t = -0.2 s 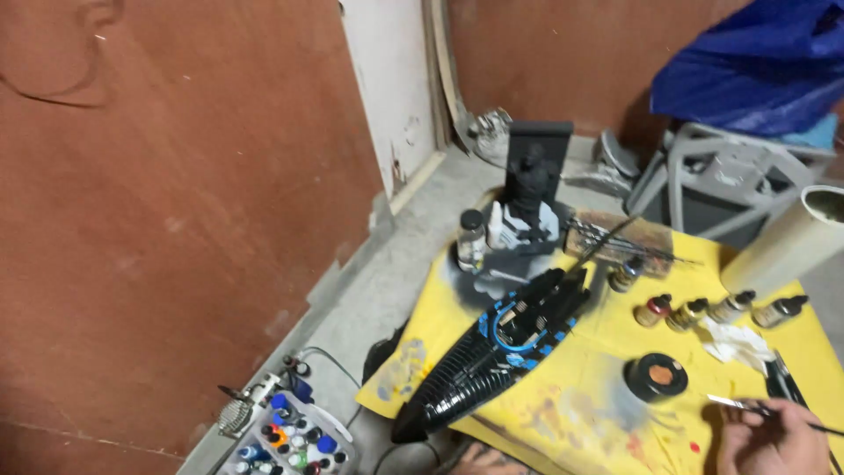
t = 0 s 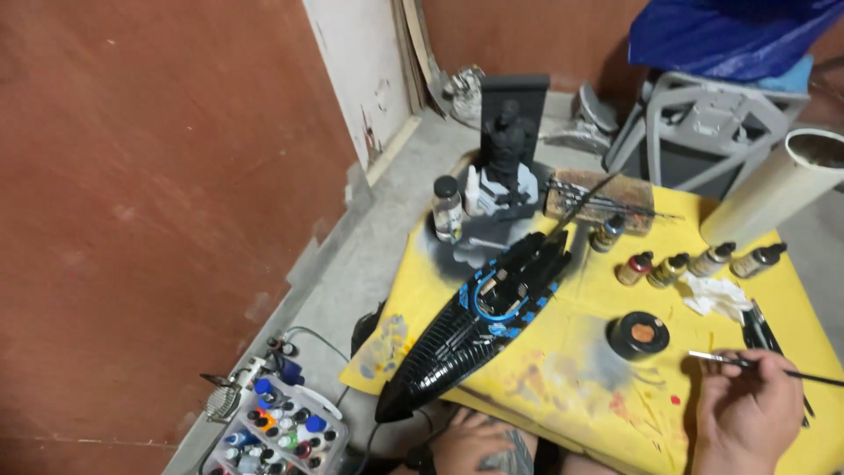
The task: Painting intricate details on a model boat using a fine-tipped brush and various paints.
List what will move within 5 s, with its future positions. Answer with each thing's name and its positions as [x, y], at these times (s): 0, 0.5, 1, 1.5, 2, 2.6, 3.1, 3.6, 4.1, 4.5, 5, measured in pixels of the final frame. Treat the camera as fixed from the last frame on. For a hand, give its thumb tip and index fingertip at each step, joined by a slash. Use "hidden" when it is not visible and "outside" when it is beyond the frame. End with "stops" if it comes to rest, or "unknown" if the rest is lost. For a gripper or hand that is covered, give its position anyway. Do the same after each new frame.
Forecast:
fine-tipped black paintbrush: [772, 369] [768, 366] [764, 367] [780, 372] [778, 372] [776, 370] [798, 375] outside outside outside outside
black and blue model boat: [485, 313] [485, 313] [485, 313] [493, 312] [499, 314] [500, 318] [483, 324] [521, 373] [527, 391] [517, 386] [516, 387]
left hand: [504, 474]/[516, 447] outside [452, 342]/[435, 300] [477, 355]/[446, 306] [485, 366]/[454, 314] [475, 355]/[458, 337] [453, 376]/[458, 340] outside/[526, 412] outside/[547, 433] outside/[542, 424] outside/[532, 418]
right hand: [764, 365]/[756, 367] [767, 363]/[758, 363] [770, 366]/[761, 365] [770, 367]/[758, 367] [772, 367]/[758, 365] [771, 364]/[756, 363] [792, 367]/[778, 361] outside outside outside outside

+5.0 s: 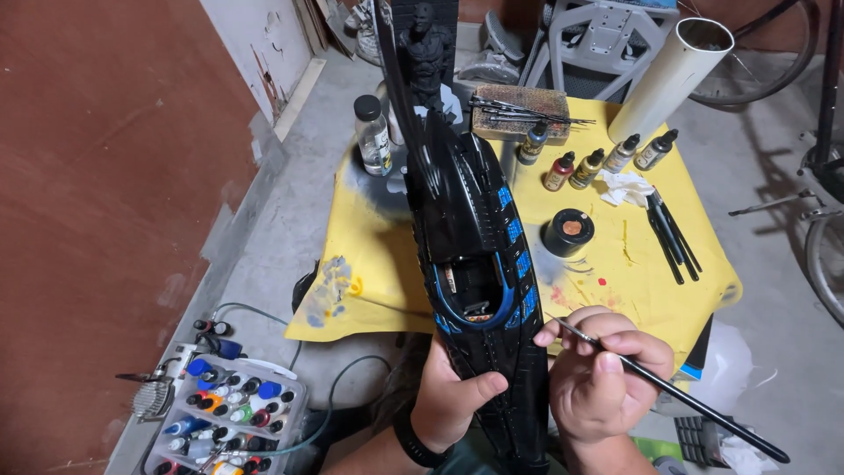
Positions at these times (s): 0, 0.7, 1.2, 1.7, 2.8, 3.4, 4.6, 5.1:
fine-tipped black paintbrush: [659, 385] [671, 391] [617, 409] [605, 401] stops
left hand: [506, 376]/[492, 310] [498, 382]/[494, 320] [508, 373]/[490, 316] [513, 371]/[479, 319] stops
right hand: [607, 354]/[612, 349] [606, 358]/[608, 350] [578, 380]/[584, 371] [564, 363]/[570, 359] [559, 356]/[564, 352] stops

